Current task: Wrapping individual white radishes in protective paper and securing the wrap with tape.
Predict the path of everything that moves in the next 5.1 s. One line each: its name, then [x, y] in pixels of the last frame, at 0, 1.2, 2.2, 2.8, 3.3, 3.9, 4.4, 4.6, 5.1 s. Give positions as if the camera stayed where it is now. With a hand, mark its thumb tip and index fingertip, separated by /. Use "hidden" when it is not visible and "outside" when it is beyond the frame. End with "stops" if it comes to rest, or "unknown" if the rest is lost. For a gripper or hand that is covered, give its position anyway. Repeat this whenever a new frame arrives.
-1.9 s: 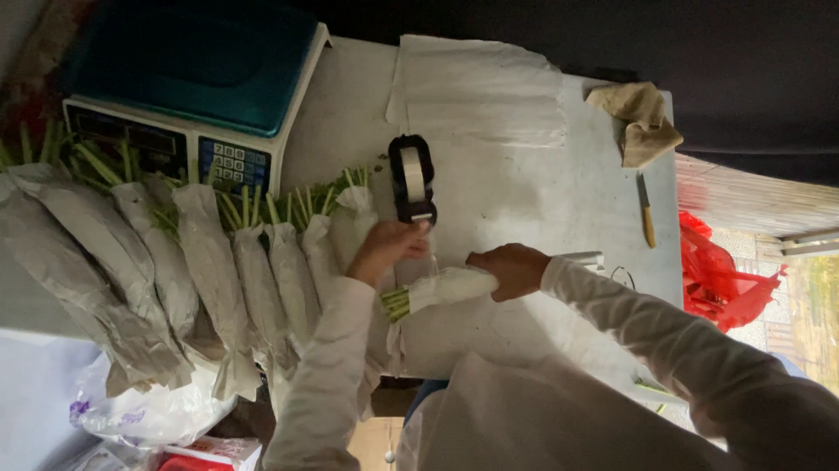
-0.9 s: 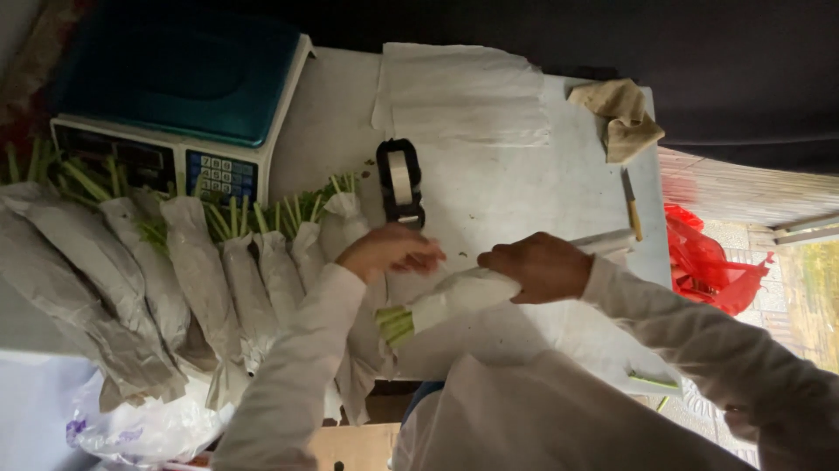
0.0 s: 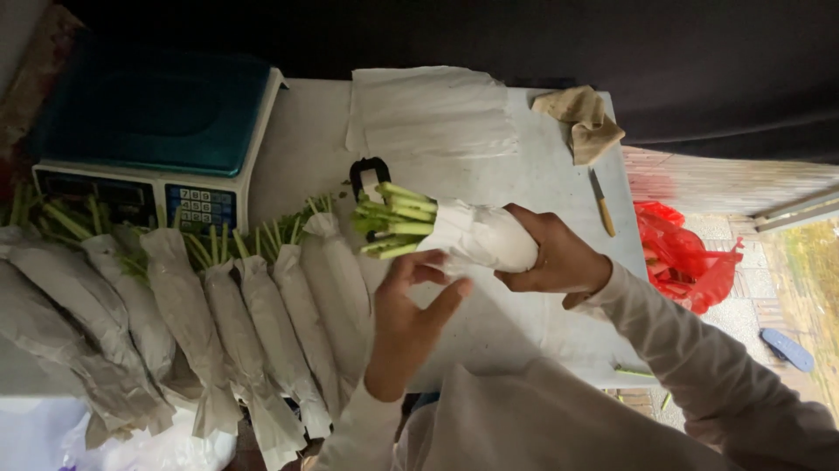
paper-wrapped white radish: [505, 241] [493, 235] [524, 170] [526, 203] [491, 270] [461, 219] [424, 232] [434, 247] [448, 262]
left hand: [463, 280]/[440, 258] [462, 252]/[463, 260] [491, 235]/[489, 219] [488, 252]/[477, 230] [466, 296]/[451, 287] [359, 254]/[351, 244] [392, 240]/[388, 234] [389, 241]/[388, 235] [381, 258]/[386, 252]
right hand: [503, 271]/[489, 230] [493, 262]/[500, 218] [526, 188]/[513, 161] [510, 194]/[520, 179] [495, 300]/[479, 254] [449, 239]/[440, 223] [405, 240]/[400, 236] [421, 266]/[414, 263] [439, 283]/[420, 280]

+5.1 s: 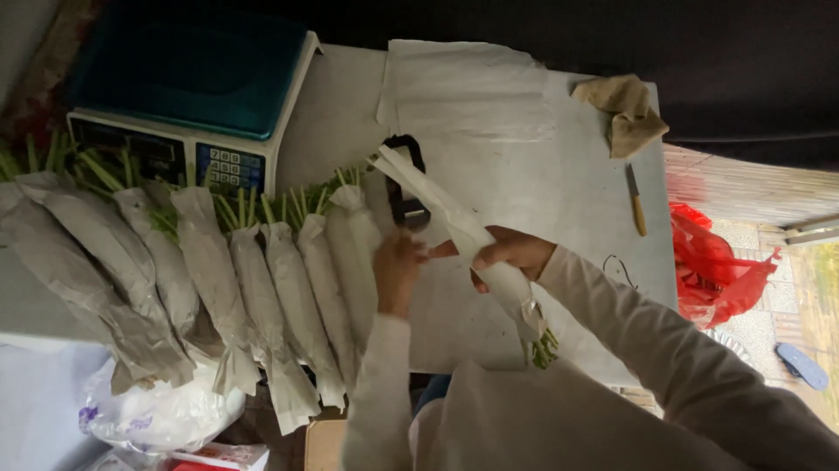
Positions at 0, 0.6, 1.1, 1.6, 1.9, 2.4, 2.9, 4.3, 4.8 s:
paper-wrapped white radish: [477, 246] [510, 231] [504, 249] [464, 225] [466, 225] [451, 231] [460, 245] [482, 276] [515, 253]
left hand: [405, 237]/[410, 231] [418, 248]/[428, 253] [432, 247]/[442, 245] [434, 256]/[443, 255] [427, 245]/[433, 243] [420, 241]/[422, 236] [411, 229]/[403, 218] [437, 243]/[433, 256] [479, 273]/[490, 297]
right hand: [467, 266]/[446, 262] [505, 263]/[495, 240] [505, 275]/[488, 257] [473, 245]/[454, 231] [464, 250]/[443, 236] [439, 255]/[444, 258] [456, 271]/[455, 267] [476, 301]/[475, 292] [501, 283]/[489, 258]

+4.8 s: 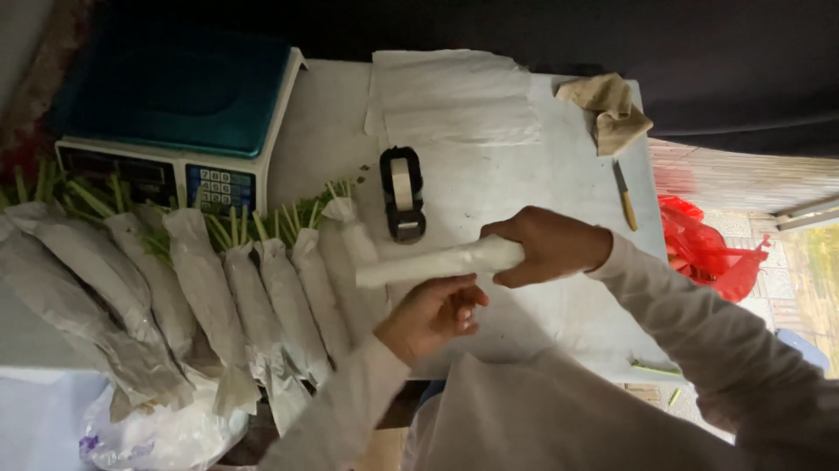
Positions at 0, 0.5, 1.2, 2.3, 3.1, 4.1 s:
paper-wrapped white radish: [509, 253] [528, 253] [538, 275] [440, 305] [337, 266] hidden
left hand: [475, 274]/[488, 297] [477, 290]/[446, 256] [502, 280]/[517, 298] [417, 284]/[438, 300] [399, 193]/[390, 193] [517, 133]/[508, 130]
right hand: [497, 282]/[484, 259] [511, 284]/[503, 262] [520, 296]/[506, 254] [437, 341]/[425, 343] [568, 286]/[569, 255] [582, 293]/[589, 272]

